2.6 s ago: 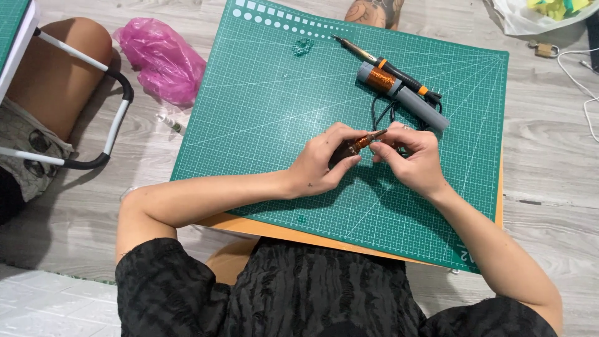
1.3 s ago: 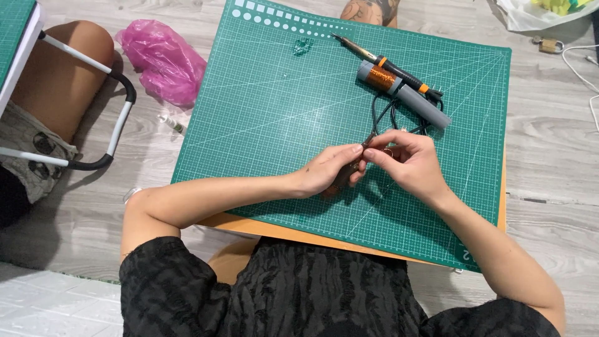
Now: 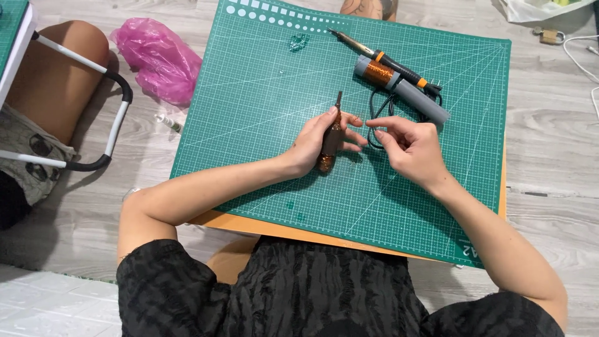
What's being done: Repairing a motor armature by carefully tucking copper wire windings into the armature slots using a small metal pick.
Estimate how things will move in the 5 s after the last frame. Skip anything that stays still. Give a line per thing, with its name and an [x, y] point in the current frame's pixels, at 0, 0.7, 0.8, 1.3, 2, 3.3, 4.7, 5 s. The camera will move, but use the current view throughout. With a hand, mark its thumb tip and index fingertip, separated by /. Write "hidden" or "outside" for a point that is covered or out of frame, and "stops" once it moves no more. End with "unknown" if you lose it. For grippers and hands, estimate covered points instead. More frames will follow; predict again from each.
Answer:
copper-wound motor armature: [330, 141] [328, 139] [328, 139] [305, 106] [267, 67] [341, 143] [346, 159] [345, 168]
left hand: [332, 105]/[345, 128] [326, 102]/[340, 124] [326, 102]/[340, 124] [300, 73]/[314, 92] [261, 32]/[272, 50] [354, 138]/[345, 152] [359, 160]/[353, 159] [361, 176]/[354, 172]
right hand: [379, 131]/[368, 123] [386, 148]/[366, 144] [385, 149]/[364, 148] [402, 169]/[387, 185] [406, 210]/[405, 224] [352, 157]/[355, 149] [364, 155]/[364, 152] [370, 162]/[366, 157]

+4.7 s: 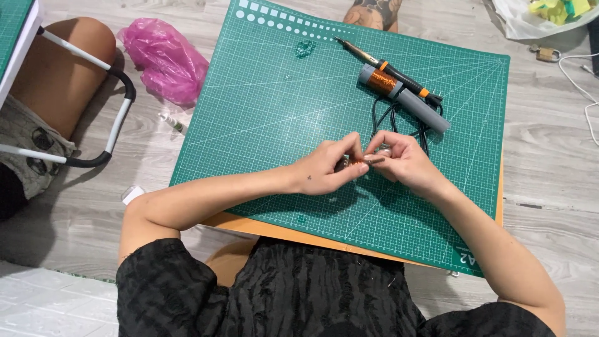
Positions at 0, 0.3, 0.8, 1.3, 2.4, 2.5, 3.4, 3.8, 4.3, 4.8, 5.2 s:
copper-wound motor armature: [350, 163] [350, 172] [348, 173] [346, 158] [345, 148] [344, 149] [349, 171] [350, 180] [349, 173] [348, 170] [347, 158]
left hand: [363, 164]/[357, 163] [365, 180]/[358, 176] [363, 178]/[363, 176] [362, 161]/[360, 151] [356, 146]/[356, 139] [357, 148]/[357, 141] [364, 173]/[367, 171] [366, 189]/[366, 164] [366, 178]/[368, 173] [364, 176]/[365, 164] [360, 164]/[362, 149]
right hand: [368, 159]/[368, 157] [373, 167]/[370, 162] [373, 161]/[373, 166] [373, 152]/[367, 157] [371, 154]/[365, 154] [371, 156]/[368, 153] [378, 166]/[371, 167] [378, 160]/[371, 161] [375, 164]/[375, 169] [369, 165]/[369, 168] [374, 156]/[370, 157]

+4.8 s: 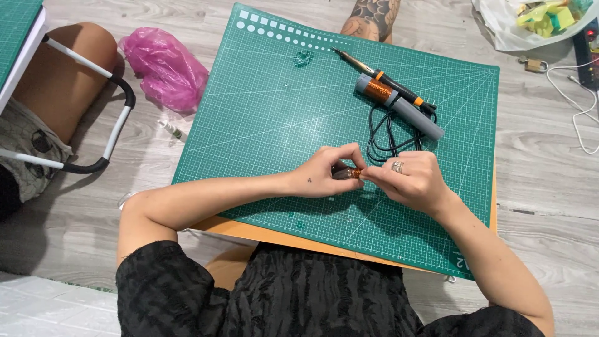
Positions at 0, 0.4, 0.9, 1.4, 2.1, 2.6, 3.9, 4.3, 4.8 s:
copper-wound motor armature: [346, 174] [345, 162] [344, 154] [342, 151] [345, 158] [351, 173] [347, 161] [345, 160] [343, 156]
left hand: [362, 180]/[363, 168] [358, 168]/[360, 153] [356, 160]/[354, 143] [352, 153]/[350, 140] [354, 152]/[355, 147] [363, 177]/[366, 173] [359, 162]/[361, 158] [357, 159]/[361, 157] [357, 151]/[358, 151]
right hand: [367, 169]/[367, 172] [372, 160]/[368, 162] [375, 153]/[364, 153] [375, 150]/[363, 149] [371, 158]/[362, 153] [373, 167]/[371, 161] [371, 163]/[369, 165] [371, 160]/[364, 161] [372, 157]/[365, 156]

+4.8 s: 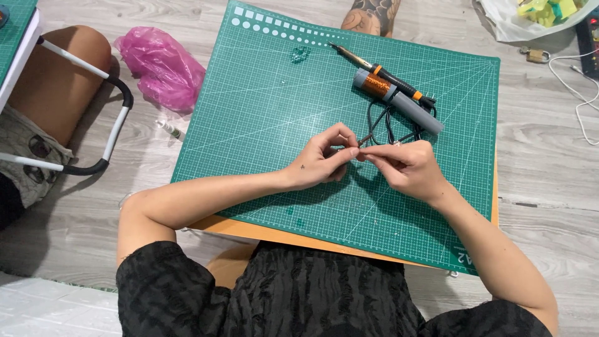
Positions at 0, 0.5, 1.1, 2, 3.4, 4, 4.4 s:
copper-wound motor armature: [340, 153] [339, 151] [344, 168] [339, 175] [343, 169] [342, 160] [344, 157]
left hand: [354, 147]/[355, 147] [352, 145]/[352, 139] [356, 169]/[360, 158] [357, 178]/[355, 171] [366, 172]/[362, 166] [358, 163]/[356, 153] [356, 162]/[355, 151]
right hand: [369, 153]/[362, 152] [367, 154]/[359, 153] [370, 166]/[364, 164] [367, 179]/[362, 184] [374, 173]/[374, 174] [366, 166]/[365, 167] [368, 159]/[368, 161]

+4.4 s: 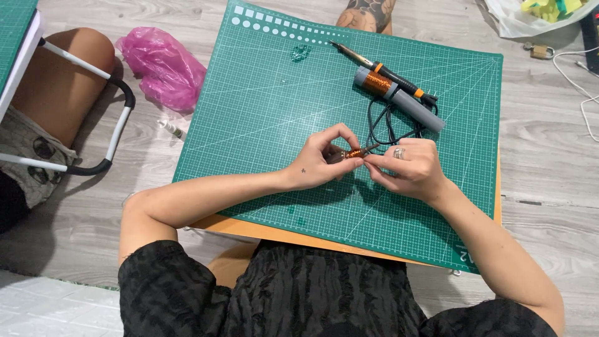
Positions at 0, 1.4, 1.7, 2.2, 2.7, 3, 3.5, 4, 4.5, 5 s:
copper-wound motor armature: [344, 155] [349, 177] [344, 169] [341, 153] [341, 147] [341, 146] [342, 153] [346, 174] stops
left hand: [356, 160]/[355, 150] [362, 187]/[365, 175] [362, 175]/[363, 170] [355, 152]/[358, 146] [352, 145]/[353, 139] [350, 144]/[347, 139] [353, 153]/[353, 149] [361, 177]/[360, 171] [362, 180]/[368, 166] [361, 172]/[366, 165]
right hand: [368, 158]/[368, 160] [369, 164]/[368, 168] [369, 163]/[369, 168] [372, 151]/[368, 155] [376, 150]/[364, 151] [377, 147]/[364, 149] [370, 156]/[364, 154] [368, 164]/[371, 162] [371, 161]/[380, 160] [367, 157]/[400, 157]

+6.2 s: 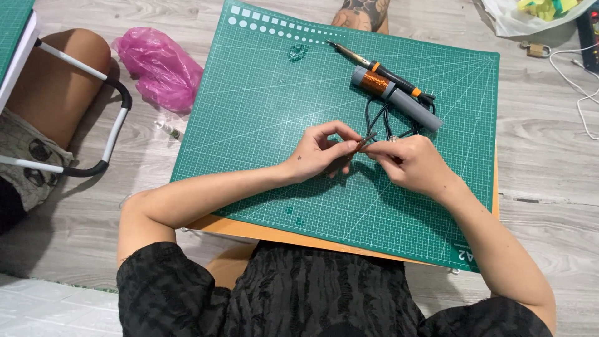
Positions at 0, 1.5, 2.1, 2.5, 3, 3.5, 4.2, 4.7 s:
copper-wound motor armature: [343, 154] [340, 155] [344, 166] [346, 177] [343, 169] [340, 155] [342, 163] [344, 177]
left hand: [352, 141]/[359, 139] [350, 146]/[357, 145] [357, 168]/[362, 158] [359, 179]/[362, 166] [358, 175]/[360, 171] [351, 149]/[355, 147] [356, 162]/[360, 157] [356, 181]/[361, 171]
right hand: [376, 151]/[368, 154] [372, 153]/[374, 155] [368, 160]/[368, 167] [368, 161]/[374, 164] [367, 163]/[372, 164] [372, 154]/[368, 158] [373, 158]/[366, 160] [366, 163]/[372, 164]

